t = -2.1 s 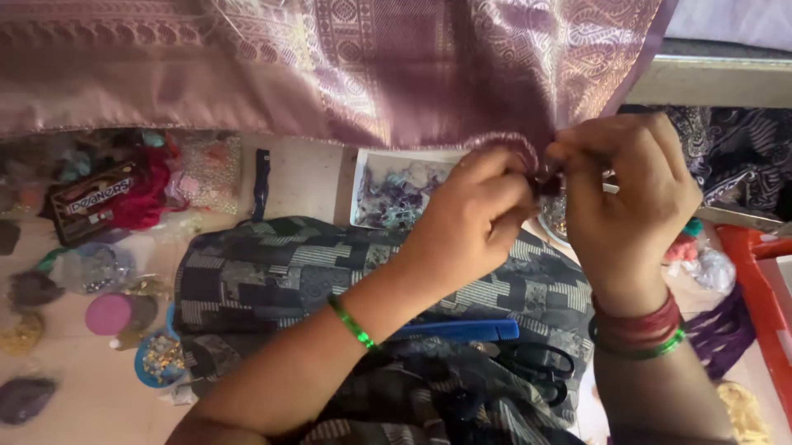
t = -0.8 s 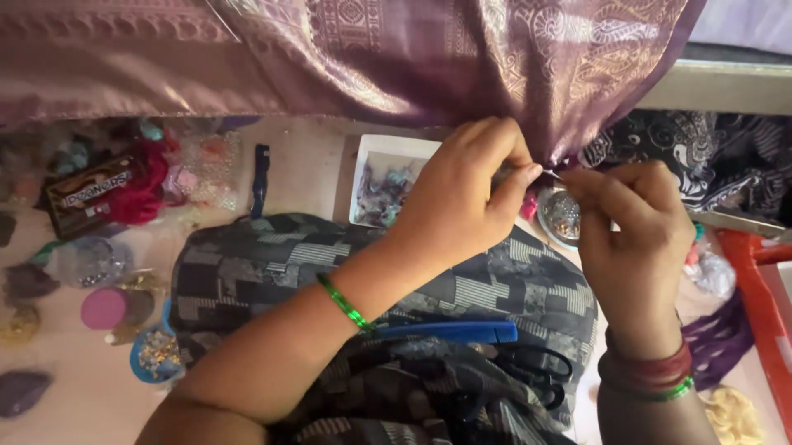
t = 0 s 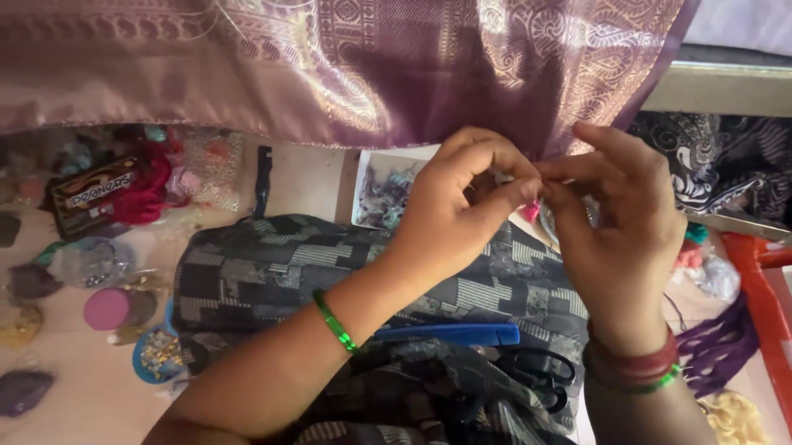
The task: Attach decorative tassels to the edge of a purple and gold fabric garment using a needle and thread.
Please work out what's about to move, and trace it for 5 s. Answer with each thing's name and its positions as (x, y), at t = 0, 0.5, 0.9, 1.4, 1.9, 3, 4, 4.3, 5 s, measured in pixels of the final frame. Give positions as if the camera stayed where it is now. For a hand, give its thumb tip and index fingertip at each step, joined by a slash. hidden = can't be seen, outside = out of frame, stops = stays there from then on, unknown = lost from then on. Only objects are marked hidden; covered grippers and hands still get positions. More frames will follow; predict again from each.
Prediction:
purple and gold fabric: (402, 67) (392, 71) (396, 73) (383, 70) (385, 65) (378, 48) (376, 56) stops
black-handled scissors: (522, 365) (522, 365) (522, 365) (522, 365) (511, 376) (609, 281) (598, 181) (594, 186) (552, 324)
purple thread bundle with needle: (485, 193) (502, 208) (513, 212) (502, 173) (502, 173) (488, 159) (489, 186) (483, 197) (456, 206)
left hand: (532, 187)/(530, 181) (534, 196)/(520, 188) (514, 181)/(505, 180) (512, 221)/(507, 213) (500, 199)/(490, 192) (473, 147)/(465, 132) (491, 167)/(503, 171) (489, 171)/(499, 174) (464, 184)/(477, 188)
right hand: (545, 183)/(584, 139) (544, 188)/(551, 170) (587, 186)/(603, 185) (524, 228)/(527, 229) (531, 415)/(513, 379) (630, 336)/(640, 327) (628, 260)/(674, 217) (628, 264)/(661, 232) (585, 350)/(551, 316)

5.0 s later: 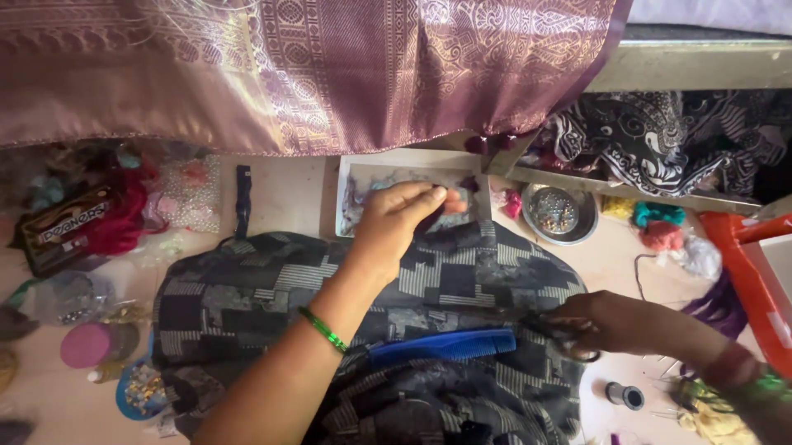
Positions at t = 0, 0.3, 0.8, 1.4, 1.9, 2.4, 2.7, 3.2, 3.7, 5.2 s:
purple and gold fabric: (349, 74) (349, 74) (342, 82) (334, 87) (327, 89) (320, 95) (309, 115) stops
black-handled scissors: (538, 325) (502, 328) stops
purple thread bundle with needle: (433, 215) (441, 227) (560, 199) (519, 211) (537, 210) (551, 268) (619, 258) (442, 272) (232, 330) (211, 336)
gold thread spool: (687, 393) (687, 393) (687, 393) hidden hidden hidden hidden hidden hidden (684, 349)
left hand: (440, 192)/(453, 196) (428, 190)/(450, 194) (457, 169)/(468, 159) (481, 148)/(499, 151) (463, 145)/(484, 164) (523, 172)/(519, 190) (503, 208)/(502, 210) (439, 301)/(437, 292) (128, 367)/(122, 347) (439, 308)/(453, 310)
right hand: (574, 348)/(539, 316) (437, 277)/(431, 241) (561, 212)/(562, 209) (592, 154)/(541, 148) (550, 153)/(545, 177) (612, 222)/(590, 234) (708, 245)/(695, 241) (463, 267)/(460, 261) (294, 309)/(286, 291) (689, 360)/(693, 362)

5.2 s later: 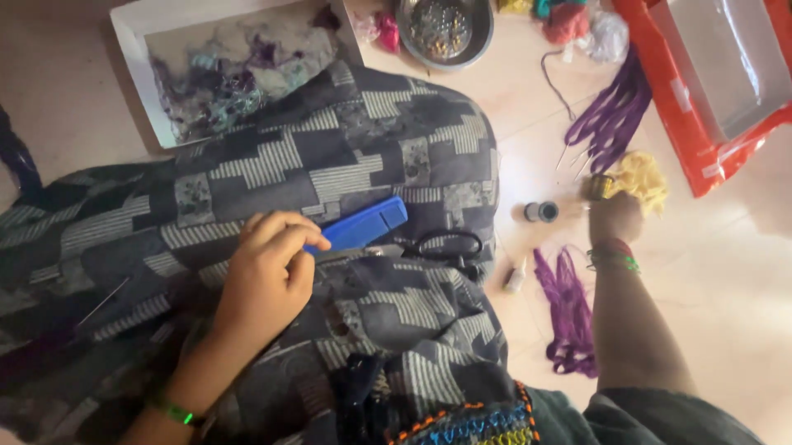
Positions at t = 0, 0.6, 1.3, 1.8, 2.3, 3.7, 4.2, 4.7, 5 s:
blue comb: (350, 231) (350, 231) (350, 231) (350, 231) (350, 231) (350, 231) (328, 263) (455, 290) (507, 160)
yellow thread bundle with needle: hidden hidden hidden (625, 202) (623, 204) (219, 192) outside (243, 203) (432, 179)
gold thread spool: (599, 187) (740, 272) hidden hidden hidden (631, 324) stops
left hand: (300, 246)/(316, 245) (306, 237)/(318, 236) (322, 230)/(332, 231) (315, 227)/(325, 227) (311, 224)/(323, 224) outside/(11, 202) outside (397, 223)/(399, 219) (372, 161)/(383, 152)
right hand: (603, 196)/(608, 197) (731, 259)/(758, 265) (625, 225)/(622, 228) (624, 201)/(625, 202) (620, 203)/(623, 202) (397, 203)/(375, 192) (364, 269)/(358, 240) (413, 290)/(385, 288) (536, 203)/(509, 203)

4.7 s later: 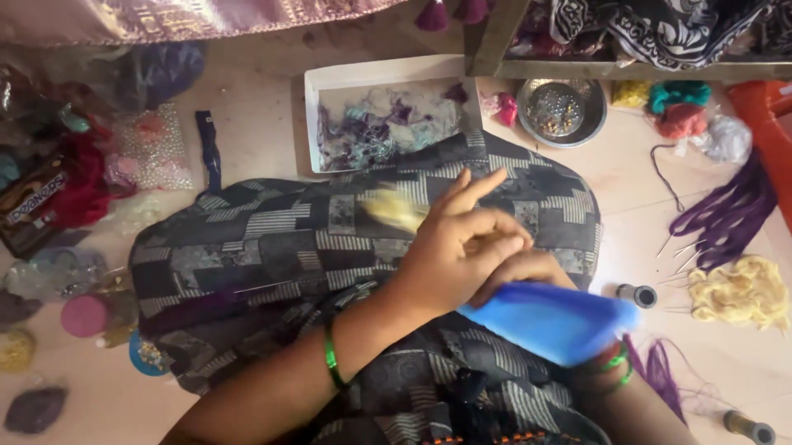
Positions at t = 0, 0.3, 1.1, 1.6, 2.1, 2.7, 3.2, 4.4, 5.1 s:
blue comb: (551, 319) (603, 215) (591, 190) (646, 178) (591, 177) (629, 186) (601, 175) (584, 187) (591, 195)
yellow thread bundle with needle: (396, 210) (543, 214) (565, 227) (530, 214) (527, 213) (522, 208) (535, 208) (516, 210) (516, 212)
left hand: (516, 241)/(516, 239) (494, 193)/(502, 188) (521, 233)/(522, 240) (459, 215)/(463, 222) (459, 220)/(464, 227) (449, 218)/(452, 225) (466, 240)/(467, 244) (451, 232)/(454, 237) (450, 234)/(453, 238)
right hand: (526, 297)/(494, 298) (634, 254)/(605, 252) (610, 229)/(618, 230) (623, 228)/(627, 238) (594, 224)/(605, 228) (628, 231)/(625, 237) (601, 220)/(601, 224) (601, 236)/(608, 241) (611, 238)/(610, 240)

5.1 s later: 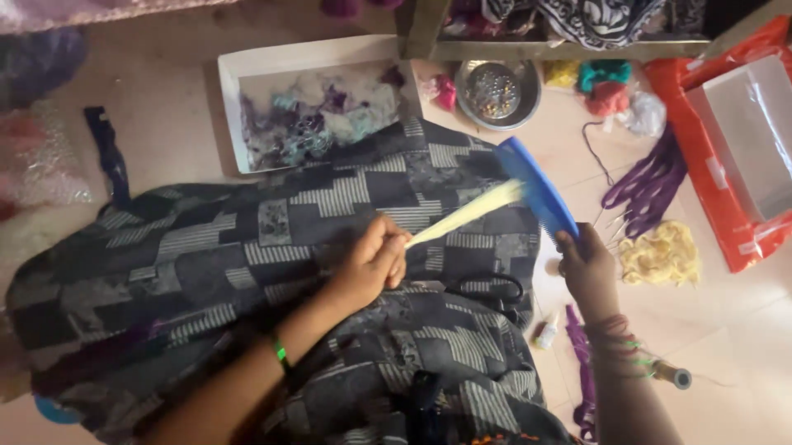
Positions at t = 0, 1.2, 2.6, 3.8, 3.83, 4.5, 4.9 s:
purple and gold fabric: (62, 10) (62, 10) (62, 10) (62, 10) (62, 10) (62, 10) outside
blue comb: (540, 192) (574, 196) (571, 178) (423, 321) stops
yellow thread bundle with needle: (468, 214) (472, 215) (466, 214) (45, 203) (76, 208) (521, 198) (454, 184)
left hand: (401, 240)/(404, 244) (395, 235)/(399, 240) (393, 238)/(397, 243) (282, 237)/(275, 244) (303, 250)/(297, 255) (362, 267)/(355, 269) (350, 123)/(377, 113)
right hand: (559, 233)/(558, 234) (566, 237)/(566, 241) (576, 233)/(573, 240) (515, 256)/(508, 237) (493, 261)/(484, 235) (711, 129)/(652, 99) (459, 150)/(454, 137)

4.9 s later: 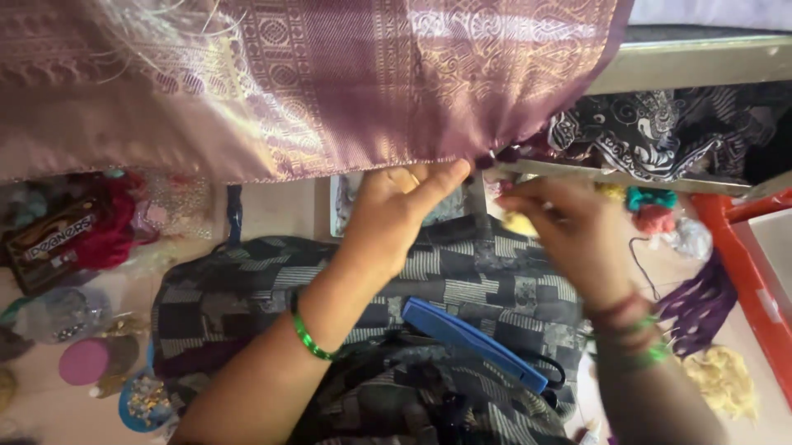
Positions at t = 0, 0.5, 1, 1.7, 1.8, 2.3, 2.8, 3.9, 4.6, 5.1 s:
purple and gold fabric: (346, 87) (342, 84) (348, 87) (349, 91) (347, 92) (341, 98) (343, 102) (345, 114) (350, 108) (358, 106)
yellow thread bundle with needle: (517, 222) (459, 225) (450, 214) (437, 199) (435, 197) (431, 198) (426, 200) (555, 128) (609, 103) (538, 259)
left hand: (460, 173)/(471, 171) (474, 188)/(483, 180) (470, 191)/(478, 190) (474, 197)/(483, 192) (471, 194)/(482, 189) (469, 189)/(481, 194) (473, 184)/(481, 183) (477, 161)/(503, 172) (465, 161)/(482, 176) (462, 191)/(476, 172)
right hand: (522, 202)/(519, 193) (500, 198)/(498, 207) (506, 198)/(497, 196) (511, 192)/(503, 183) (499, 193)/(499, 182) (528, 184)/(490, 172) (561, 182)/(562, 188) (661, 94)/(658, 101) unknown

